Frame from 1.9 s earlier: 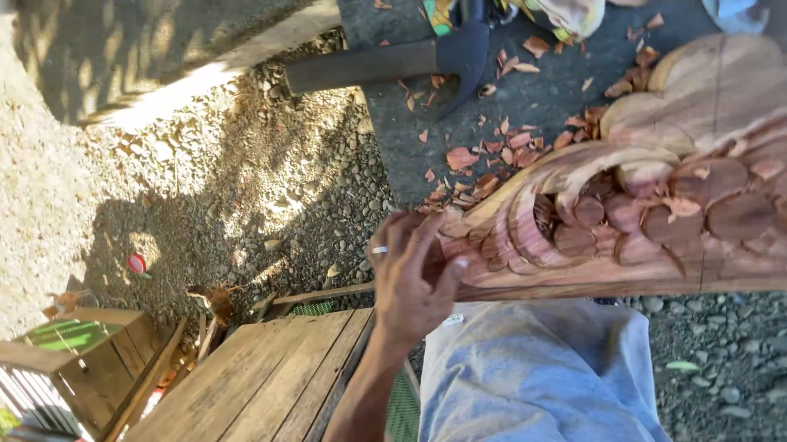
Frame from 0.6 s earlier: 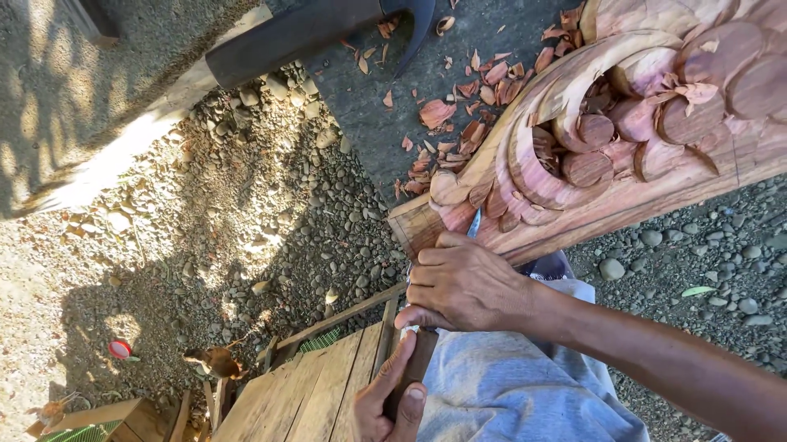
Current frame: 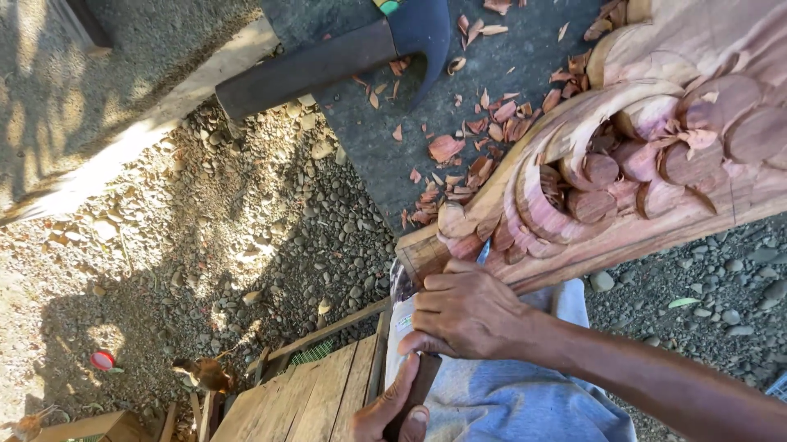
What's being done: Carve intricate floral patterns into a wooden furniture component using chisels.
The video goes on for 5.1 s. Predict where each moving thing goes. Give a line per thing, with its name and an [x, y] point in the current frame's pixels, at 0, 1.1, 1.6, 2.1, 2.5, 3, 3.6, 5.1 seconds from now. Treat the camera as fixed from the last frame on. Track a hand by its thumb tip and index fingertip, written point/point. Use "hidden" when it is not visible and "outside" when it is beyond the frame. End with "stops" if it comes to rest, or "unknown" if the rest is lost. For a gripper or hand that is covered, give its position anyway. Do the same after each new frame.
narrow chisel with brown wooden handle: [440, 341] [455, 366] [450, 348] [451, 352] [490, 395] [751, 369] outside hidden
left hand: [417, 403]/[410, 358] [430, 411]/[429, 398] [428, 416]/[424, 378] [430, 410]/[421, 374] [410, 405]/[421, 379] [601, 313]/[564, 275] outside [726, 312]/[679, 279]
right hand: [406, 351]/[435, 329] [431, 381]/[446, 342] [416, 356]/[449, 332] [418, 356]/[455, 335] [467, 380]/[503, 374] [762, 309]/[782, 348] outside outside

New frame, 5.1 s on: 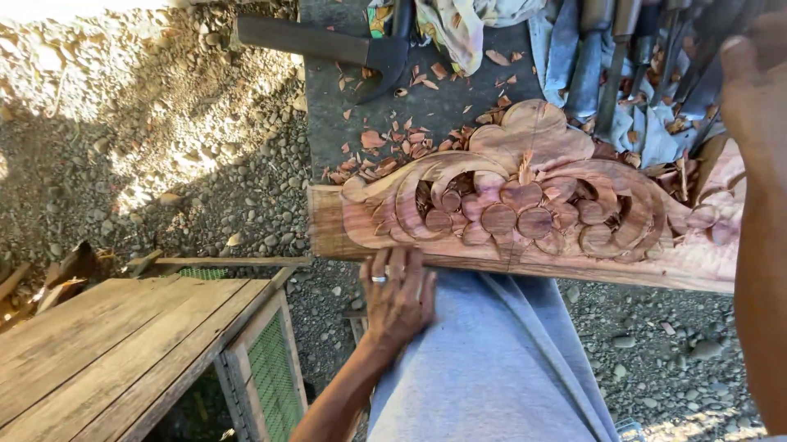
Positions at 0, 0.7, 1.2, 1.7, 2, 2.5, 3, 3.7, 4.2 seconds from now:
wide chisel with dark wooden handle: hidden [773, 6] [623, 137] [490, 252] [418, 314] [418, 300] [418, 301] [413, 298] [410, 295]
left hand: [433, 276]/[419, 247] [463, 276]/[454, 245] [445, 282]/[436, 251] [435, 275]/[432, 247] [377, 379]/[397, 324] [421, 347]/[412, 317] [424, 349]/[416, 321] [417, 345]/[411, 320] [414, 334]/[409, 313]
right hand: [744, 65]/[755, 47] [774, 48]/outside unknown

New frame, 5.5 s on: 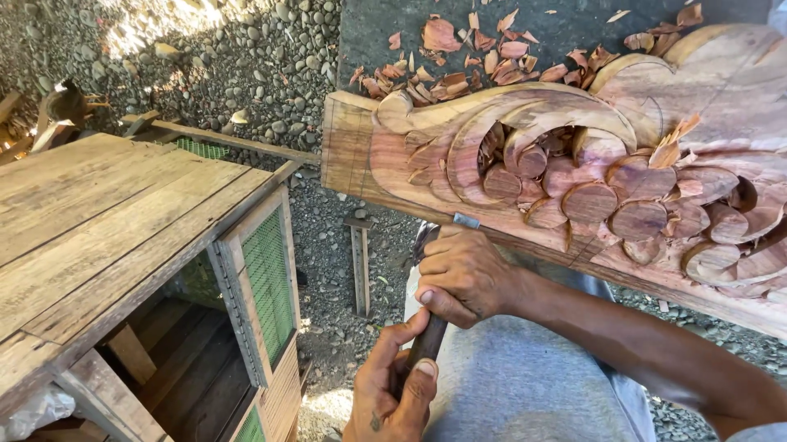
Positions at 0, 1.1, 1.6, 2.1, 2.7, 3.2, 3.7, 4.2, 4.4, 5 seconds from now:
wide chisel with dark wooden handle: [438, 314] [440, 310] [457, 320] [558, 365] [560, 361] [560, 362] [555, 360] [531, 351] [529, 351] [538, 356]
left hand: [428, 367]/[425, 321] [430, 364]/[426, 321] [411, 340]/[425, 311] [503, 264]/[515, 215] [515, 273]/[531, 227] [505, 270]/[527, 229] [446, 251]/[461, 212] [445, 247]/[432, 199] [469, 254]/[468, 210] [485, 259]/[493, 214]
right hand: [419, 298]/[443, 297] [421, 302]/[446, 294] [440, 319]/[466, 313] [558, 332]/[569, 342] [553, 334]/[569, 343] [555, 336]/[570, 344] [551, 333]/[568, 344] [528, 321]/[547, 332] [523, 324]/[538, 331] [531, 332]/[548, 337]

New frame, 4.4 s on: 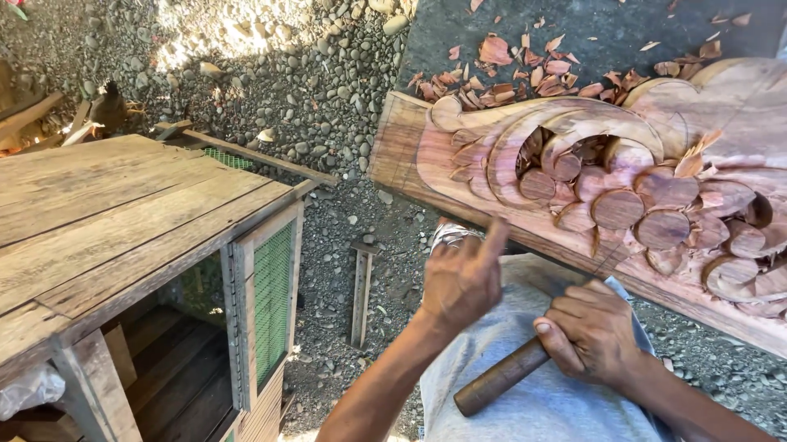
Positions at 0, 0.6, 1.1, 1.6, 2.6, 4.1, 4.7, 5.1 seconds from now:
wide chisel with dark wooden handle: [542, 347] [552, 352] [577, 343] outside hidden hidden hidden hidden
medium flat chisel with brown wooden handle: hidden hidden hidden hidden hidden [516, 374] [514, 296] [512, 297]
left hand: [490, 253]/[494, 209] [503, 260]/[517, 216] [494, 256]/[504, 215] [529, 259]/[539, 217] [527, 303]/[546, 274] [486, 397]/[490, 354] [499, 327]/[504, 304] [498, 331]/[507, 315]
right hand: [538, 320]/[552, 330] [547, 327]/[562, 336] [603, 312]/[616, 332] outside outside [544, 405]/[538, 364] [497, 326]/[487, 285] [496, 298]/[512, 297]

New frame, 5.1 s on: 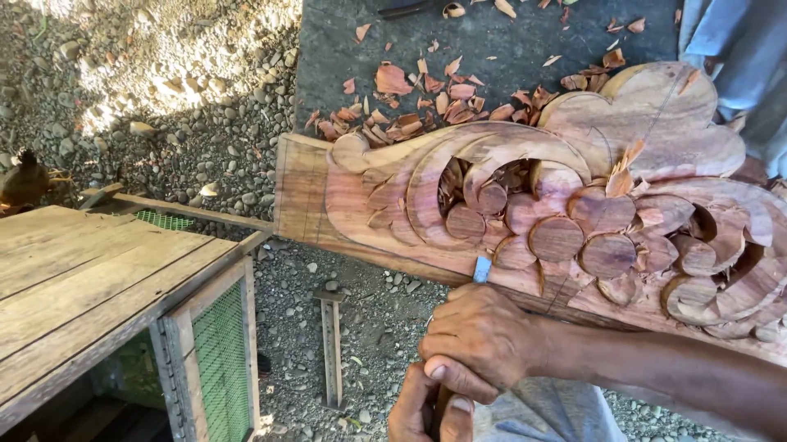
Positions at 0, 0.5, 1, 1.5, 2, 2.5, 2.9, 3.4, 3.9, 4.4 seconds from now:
medium flat chisel with brown wooden handle: [456, 356] [459, 357] [460, 357] [460, 339] [474, 337] [452, 354] [457, 359] [455, 357] [462, 338] [453, 344]
left hand: [449, 396]/[457, 373] [453, 398]/[459, 381] [452, 395]/[455, 381] [446, 378]/[451, 374] [441, 435]/[426, 432] [450, 400]/[442, 375] [456, 400]/[452, 394] [453, 399]/[450, 396] [441, 410]/[416, 390] [440, 427]/[415, 433]
right hand: [430, 369]/[452, 361] [434, 373]/[455, 363] [437, 369]/[450, 358] [439, 345]/[462, 340] [437, 333]/[463, 332] [425, 377]/[442, 359] [431, 374]/[458, 359] [431, 374]/[456, 361] [427, 347]/[448, 340] [424, 331]/[441, 329]

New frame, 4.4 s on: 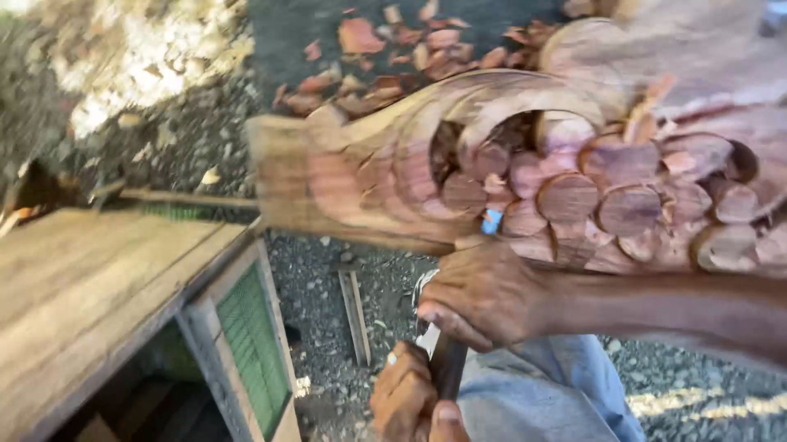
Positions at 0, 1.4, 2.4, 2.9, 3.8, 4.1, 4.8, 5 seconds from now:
medium flat chisel with brown wooden handle: [460, 319] [457, 339] [451, 309] [456, 318] [467, 311] [470, 283] [444, 317] [444, 326]
left hand: [451, 403]/[428, 408] [449, 377]/[446, 341] [446, 346]/[443, 333] [445, 356]/[442, 347] [436, 398]/[421, 389] [449, 369]/[434, 363] [436, 362]/[431, 333] [432, 363]/[428, 344]
right hand: [426, 311]/[445, 306] [431, 382]/[408, 329] [421, 329]/[421, 308] [425, 339]/[426, 318] [427, 293]/[431, 281] [426, 272]/[429, 260] [416, 356]/[414, 323] [413, 344]/[420, 321]

